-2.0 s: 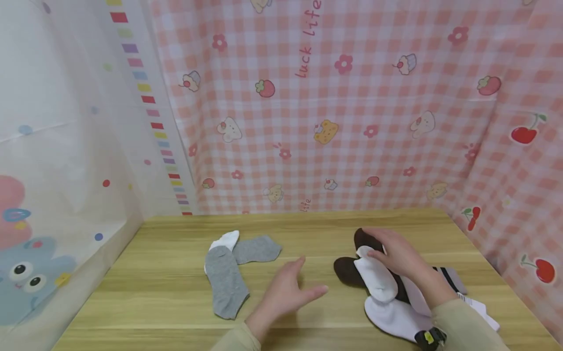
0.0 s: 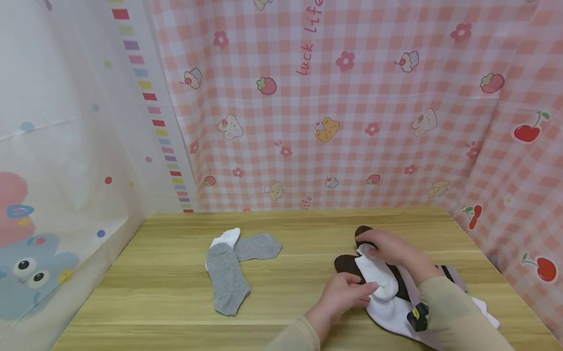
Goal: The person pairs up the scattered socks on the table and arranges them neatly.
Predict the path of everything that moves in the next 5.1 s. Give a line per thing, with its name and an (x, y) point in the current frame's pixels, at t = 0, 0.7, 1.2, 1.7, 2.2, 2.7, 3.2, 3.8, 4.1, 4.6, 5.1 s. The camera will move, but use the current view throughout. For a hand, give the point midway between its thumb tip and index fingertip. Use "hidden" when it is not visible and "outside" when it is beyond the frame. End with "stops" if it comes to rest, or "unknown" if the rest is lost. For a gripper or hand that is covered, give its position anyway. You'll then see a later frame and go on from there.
white ankle sock: (376, 273) (376, 273) (376, 274) (376, 274) (376, 273) (370, 266) (361, 255) (343, 245) (336, 242) (322, 240) (315, 237)
left hand: (364, 279) (372, 282) (372, 283) (370, 282) (367, 286) (356, 275) (340, 260) (317, 243) (309, 239) (297, 231) (291, 227)
right hand: (356, 241) (356, 245) (356, 246) (356, 248) (359, 243) (363, 235) (366, 228) (360, 226) (354, 226) (343, 228) (336, 229)

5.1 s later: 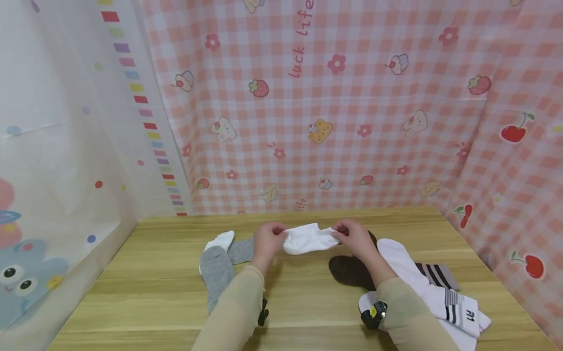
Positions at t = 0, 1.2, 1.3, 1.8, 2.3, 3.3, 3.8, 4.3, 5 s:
white ankle sock: (310, 239) (305, 247) stops
left hand: (285, 229) (278, 237) (278, 237) (278, 238) (273, 237) (266, 233) (261, 227) (247, 224) (230, 225)
right hand: (330, 230) (322, 238) (322, 238) (322, 239) (323, 240) (321, 230) (312, 229) (297, 229) (283, 234)

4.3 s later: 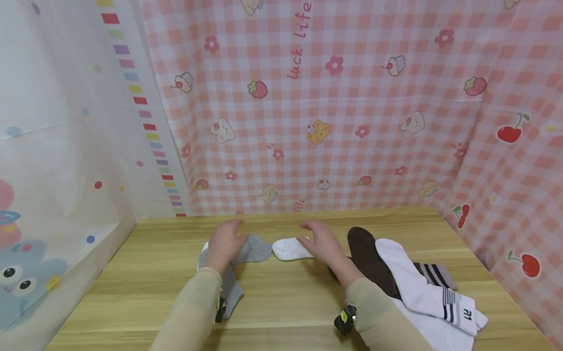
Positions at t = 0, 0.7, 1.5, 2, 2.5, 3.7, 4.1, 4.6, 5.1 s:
white ankle sock: (205, 249) (205, 249) (205, 249) (205, 249) (205, 249) (214, 227) (210, 217) (225, 228) (242, 257)
left hand: (246, 225) (229, 226) (206, 232) (202, 237) (204, 240) (205, 224) (202, 210) (221, 217) (241, 242)
right hand: (296, 229) (281, 234) (270, 239) (266, 241) (260, 243) (257, 241) (260, 238) (265, 233) (267, 235)

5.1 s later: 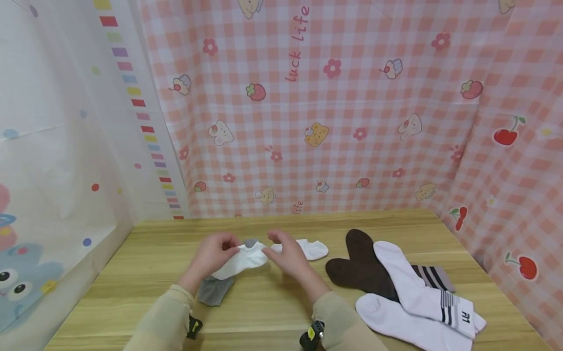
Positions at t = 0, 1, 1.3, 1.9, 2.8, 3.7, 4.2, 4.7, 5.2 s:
white ankle sock: (240, 260) (239, 260) (239, 260) (239, 260) (238, 262) (239, 261) (239, 254) (245, 248) (250, 245)
left hand: (239, 245) (227, 240) (223, 244) (223, 253) (222, 255) (223, 250) (218, 243) (222, 241) (226, 237)
right hand: (265, 238) (262, 241) (262, 240) (262, 247) (261, 253) (259, 255) (263, 247) (270, 237) (276, 231)

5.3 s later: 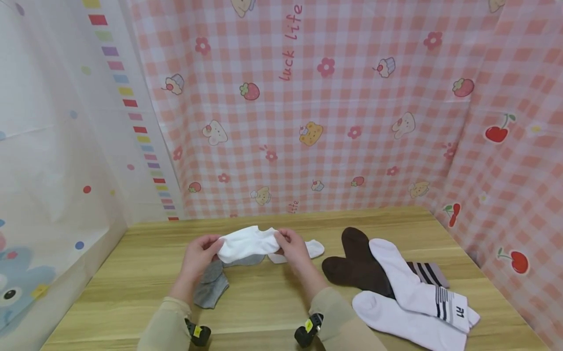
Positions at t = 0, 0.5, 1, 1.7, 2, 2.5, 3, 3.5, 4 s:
white ankle sock: (248, 244) (262, 240) (275, 238) (291, 242) (293, 245) stops
left hand: (224, 237) (237, 233) (251, 232) (267, 233) (270, 236) (271, 240) (271, 243) (266, 244) (264, 237)
right hand: (274, 231) (287, 228) (299, 227) (313, 232) (315, 236) (315, 239) (315, 241) (317, 242) (319, 237)

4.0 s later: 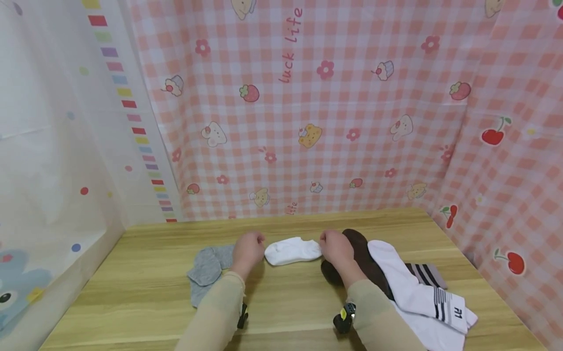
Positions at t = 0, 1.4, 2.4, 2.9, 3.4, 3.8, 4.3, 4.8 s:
white ankle sock: (293, 251) (291, 249) (289, 235) (288, 231) (289, 229) stops
left hand: (263, 239) (286, 268) (285, 252) (285, 247) (284, 244) (283, 242) (284, 242) (283, 234)
right hand: (318, 239) (301, 258) (299, 244) (298, 240) (297, 238) (296, 237) (294, 235) (294, 229)

